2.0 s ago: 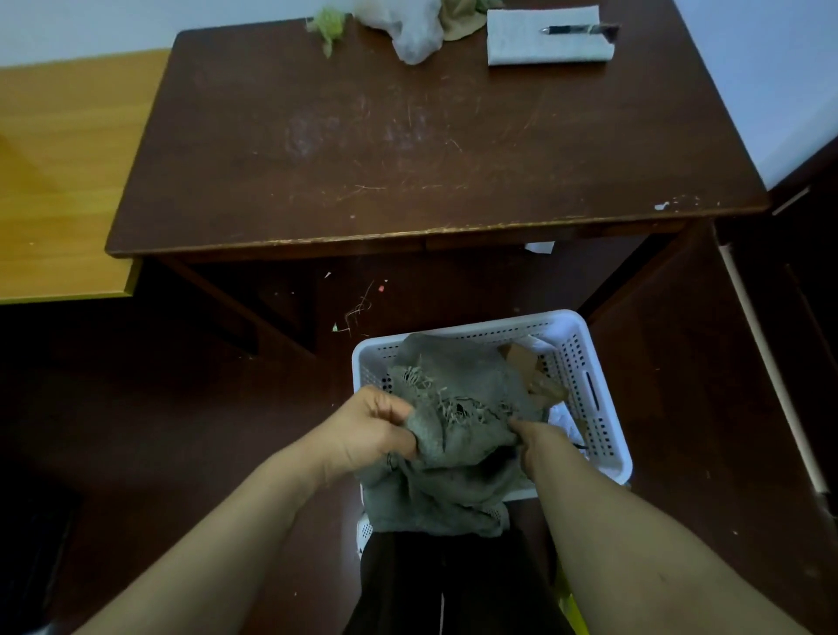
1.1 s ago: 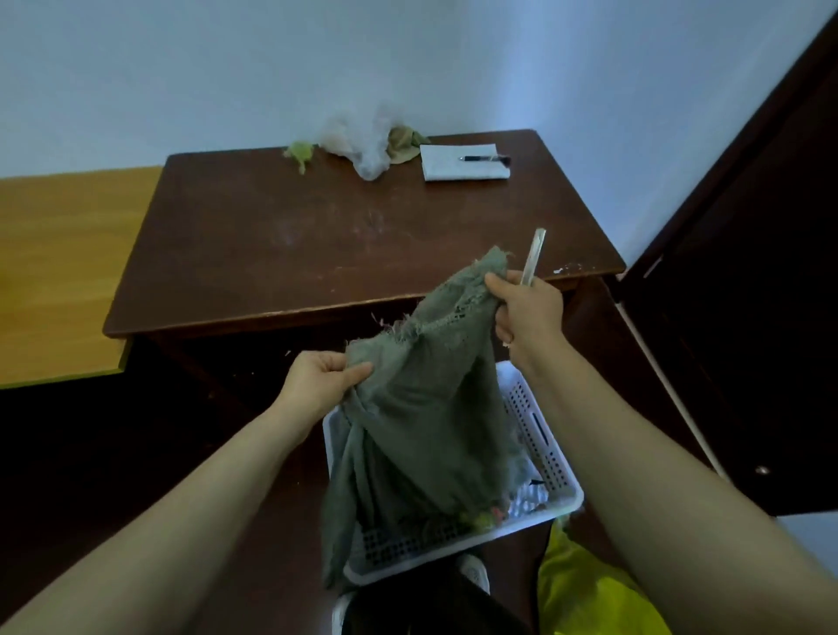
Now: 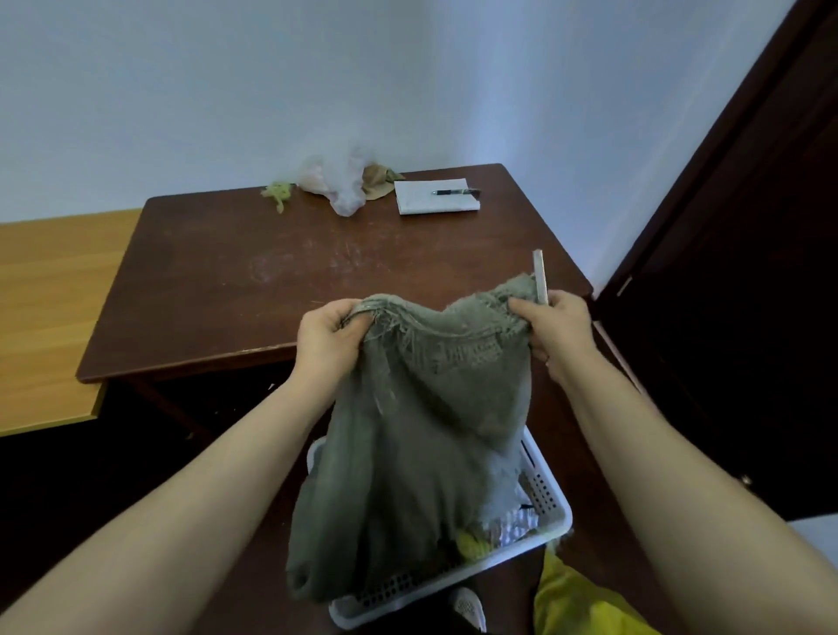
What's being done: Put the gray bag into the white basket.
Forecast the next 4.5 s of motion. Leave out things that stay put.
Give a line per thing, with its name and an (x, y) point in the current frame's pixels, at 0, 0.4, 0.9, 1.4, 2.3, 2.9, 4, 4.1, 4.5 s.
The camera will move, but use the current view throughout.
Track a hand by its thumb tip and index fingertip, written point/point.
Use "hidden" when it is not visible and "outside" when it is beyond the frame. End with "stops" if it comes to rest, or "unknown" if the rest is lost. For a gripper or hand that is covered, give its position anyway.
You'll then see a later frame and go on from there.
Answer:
gray woven sack: (416, 439) (421, 422) (404, 463) (435, 454) (449, 466) (420, 460) (408, 410) (404, 365) (403, 402)
slim metal folding knife: (540, 279) (602, 238) (447, 287) (550, 276) (558, 288) (500, 319) (514, 274) (549, 229) (495, 242)
left hand: (370, 308)/(385, 310) (386, 283)/(402, 280) (433, 317)/(442, 310) (373, 421)/(380, 427) (407, 311)/(419, 326) (410, 477)/(385, 391) (373, 213)/(367, 241) (365, 195)/(367, 224) (354, 227)/(360, 242)
right hand: (509, 294)/(522, 299) (563, 261)/(554, 246) (423, 356)/(427, 336) (499, 336)/(502, 320) (516, 317)/(520, 315) (447, 355)/(453, 348) (485, 278)/(495, 300) (490, 254)/(497, 272) (467, 284)/(487, 290)

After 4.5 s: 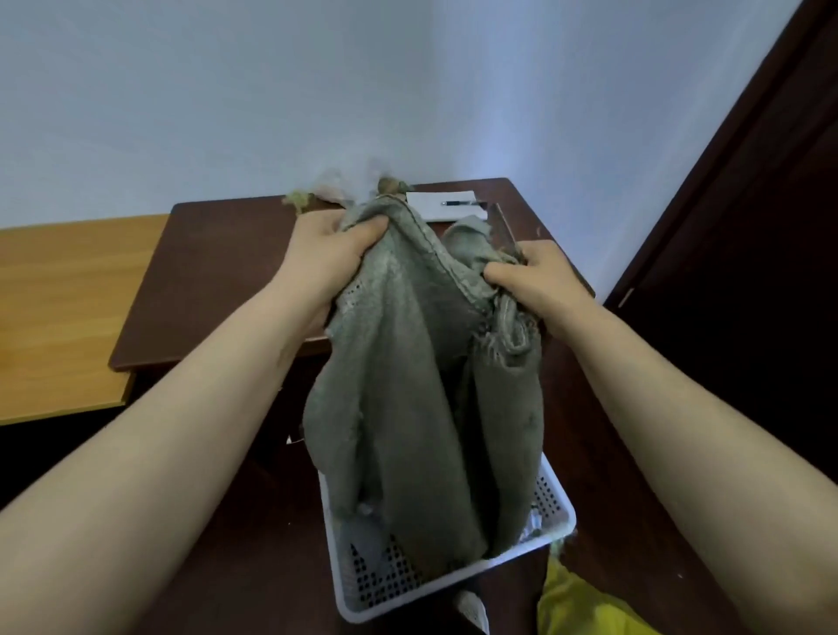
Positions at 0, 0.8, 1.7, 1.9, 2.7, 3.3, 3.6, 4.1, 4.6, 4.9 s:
gray woven sack: (426, 373) (483, 293) (459, 343) (462, 329) (451, 328) (422, 284) (402, 288) (418, 374) (419, 393) (421, 383)
slim metal folding knife: (508, 233) hidden hidden hidden hidden (536, 320) (529, 322) (506, 291) (524, 238) (475, 293)
left hand: (387, 217)/(392, 230) (433, 345)/(436, 338) (433, 284)/(432, 287) (421, 296)/(421, 299) (421, 306)/(425, 293) (404, 231)/(392, 229) (374, 251)/(362, 245) (386, 366)/(375, 292) (399, 352)/(418, 322) (392, 323)/(408, 294)
right hand: (483, 271)/(501, 276) (516, 123)/(507, 140) (511, 210)/(516, 229) (512, 216)/(520, 236) (462, 220)/(473, 257) (498, 348)/(501, 353) (504, 342)/(506, 343) (480, 315)/(485, 322) (489, 271)/(484, 246) (442, 323)/(439, 314)

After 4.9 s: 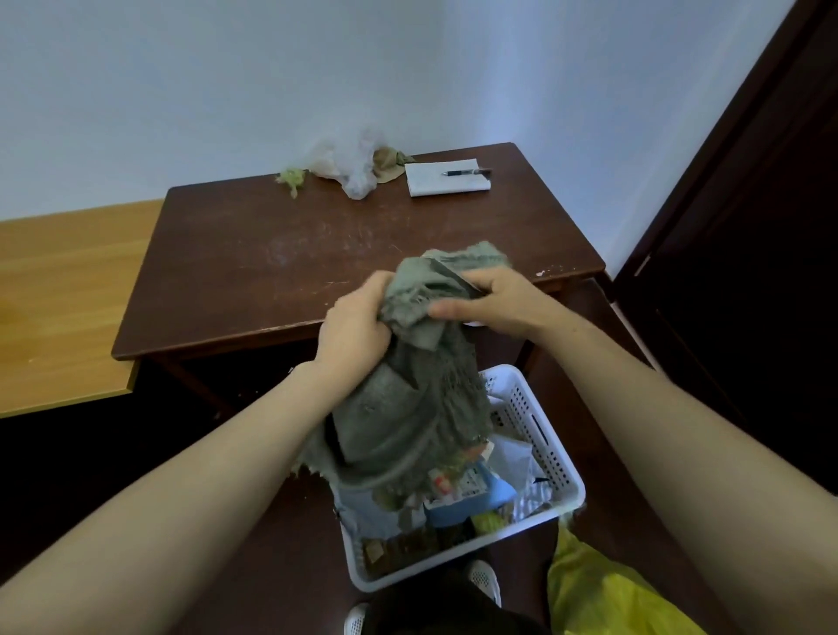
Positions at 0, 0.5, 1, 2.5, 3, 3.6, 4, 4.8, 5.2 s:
gray woven sack: (409, 373) (446, 339) (416, 338) (451, 335) (443, 333) (515, 408) outside hidden hidden
slim metal folding knife: (461, 276) (529, 259) hidden hidden (564, 327) hidden hidden hidden hidden
left hand: (378, 310)/(395, 278) (444, 315)/(382, 231) (411, 301)/(383, 291) (448, 338)/(411, 277) (440, 320)/(393, 281) (515, 429)/(509, 319) (553, 569)/(553, 424) unknown
right hand: (425, 311)/(424, 300) (471, 288)/(479, 284) (442, 317)/(452, 333) (503, 306)/(506, 318) (555, 330)/(555, 353) (533, 401)/(566, 371) (626, 590)/(624, 557) unknown

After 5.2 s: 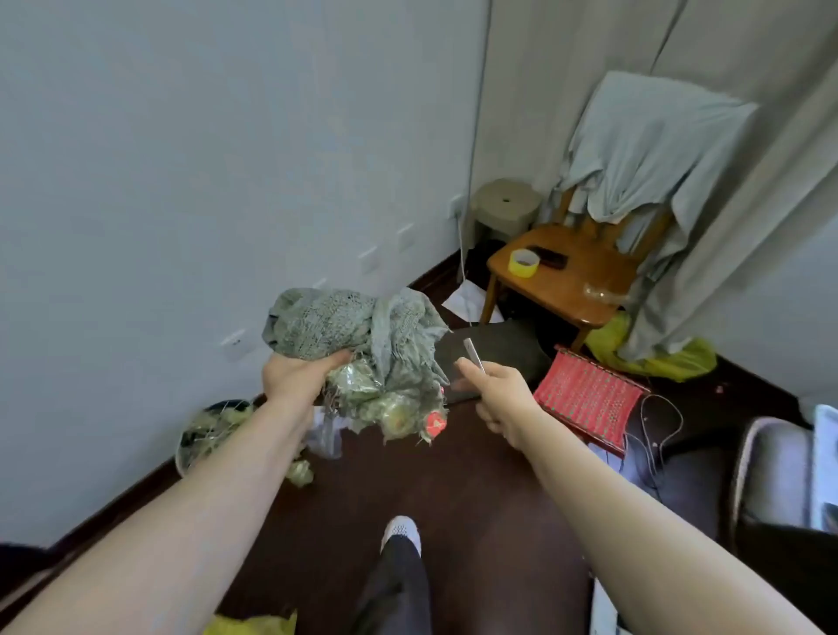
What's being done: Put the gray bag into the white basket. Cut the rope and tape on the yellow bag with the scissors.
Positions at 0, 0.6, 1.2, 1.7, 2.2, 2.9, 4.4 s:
gray woven sack: (367, 351) (490, 141) (526, 106) (524, 115) (522, 125) (531, 121) hidden
slim metal folding knife: (474, 356) (526, 173) (548, 134) (549, 139) (541, 155) (482, 164) outside
left hand: (352, 348)/(317, 348) (477, 179)/(482, 179) (512, 147)/(506, 146) (523, 139)/(516, 143) (518, 158)/(507, 155) (447, 185)/(439, 179) outside
right hand: (459, 362)/(454, 371) (498, 185)/(506, 179) (533, 144)/(538, 144) (535, 143)/(538, 146) (529, 155)/(533, 160) (477, 172)/(475, 176) outside

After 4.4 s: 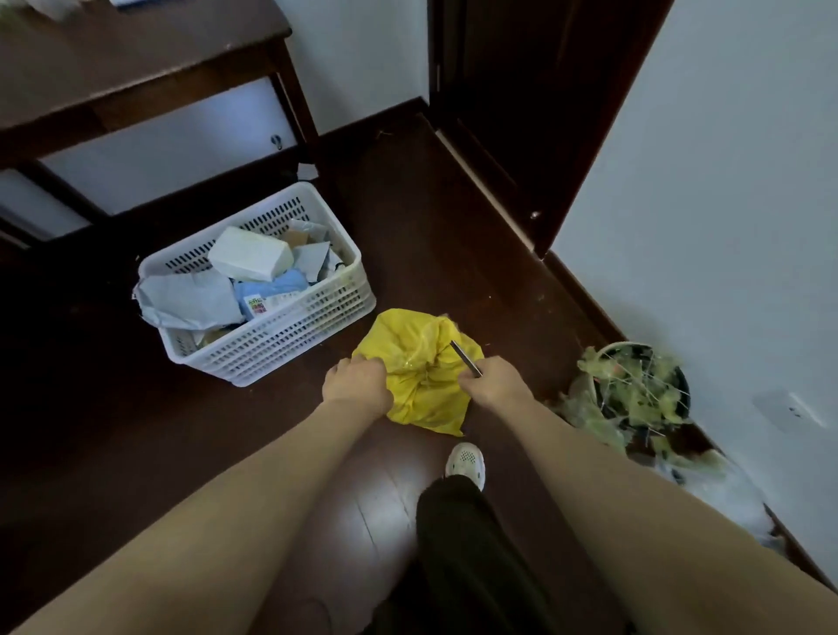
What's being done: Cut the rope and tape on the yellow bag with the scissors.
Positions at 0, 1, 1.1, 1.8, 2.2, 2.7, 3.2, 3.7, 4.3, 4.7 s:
yellow woven sack: (419, 369) (389, 331) (383, 324) (253, 336) (255, 344) (276, 358) (291, 377) (295, 385) (303, 386) (310, 383)
slim metal folding knife: (466, 360) (402, 330) (384, 322) (286, 284) (279, 315) (312, 302) (292, 321) (274, 350) (289, 351) (288, 346)
left hand: (387, 388)/(377, 370) (379, 365)/(367, 346) (376, 362)/(360, 341) (294, 339)/(266, 328) (269, 353)/(237, 344) (294, 363)/(252, 362) (273, 362)/(253, 365) (241, 367)/(199, 400) (272, 374)/(232, 366) (278, 373)/(261, 376)
right hand: (467, 376)/(473, 390) (409, 331)/(415, 335) (387, 329)/(395, 333) (280, 307)/(279, 308) (274, 331)/(272, 335) (305, 309)/(311, 317) (287, 323)/(290, 333) (263, 362)/(277, 365) (278, 351)/(274, 351) (284, 350)/(279, 351)

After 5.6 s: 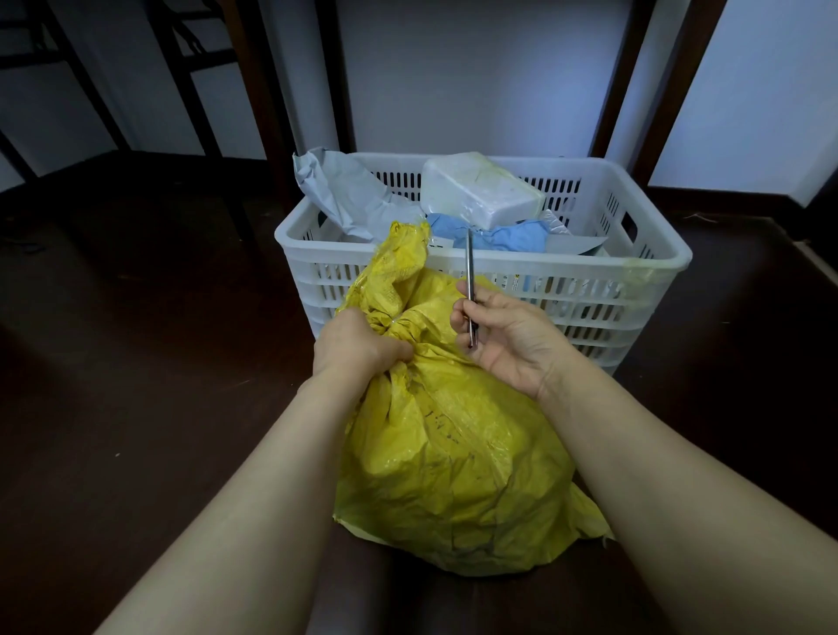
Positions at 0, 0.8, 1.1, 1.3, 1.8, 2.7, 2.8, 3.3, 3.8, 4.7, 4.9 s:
yellow woven sack: (452, 426) (451, 425) (451, 425) (450, 426) (449, 424) (448, 406) (467, 408) (483, 432) (474, 430) (458, 432) (464, 428)
slim metal folding knife: (470, 288) (471, 272) (468, 296) (465, 278) (459, 309) (571, 238) (633, 212) (529, 287) (556, 299) (527, 384) (540, 393)
left hand: (412, 348)/(376, 336) (412, 347)/(373, 331) (413, 348)/(372, 330) (414, 348)/(371, 327) (410, 298)/(363, 322) (434, 302)/(400, 279) (443, 306)/(446, 263) (490, 354)/(496, 357) (497, 323)/(482, 352) (421, 328)/(442, 354) (427, 323)/(450, 350)
right hand: (457, 309)/(451, 288) (477, 282)/(463, 301) (468, 285)/(449, 293) (471, 284)/(454, 296) (452, 278)/(433, 294) (512, 283)/(530, 273) (565, 255)/(581, 242) (513, 357)/(520, 343) (547, 271)/(518, 307) (500, 366)/(500, 395) (507, 374)/(513, 406)

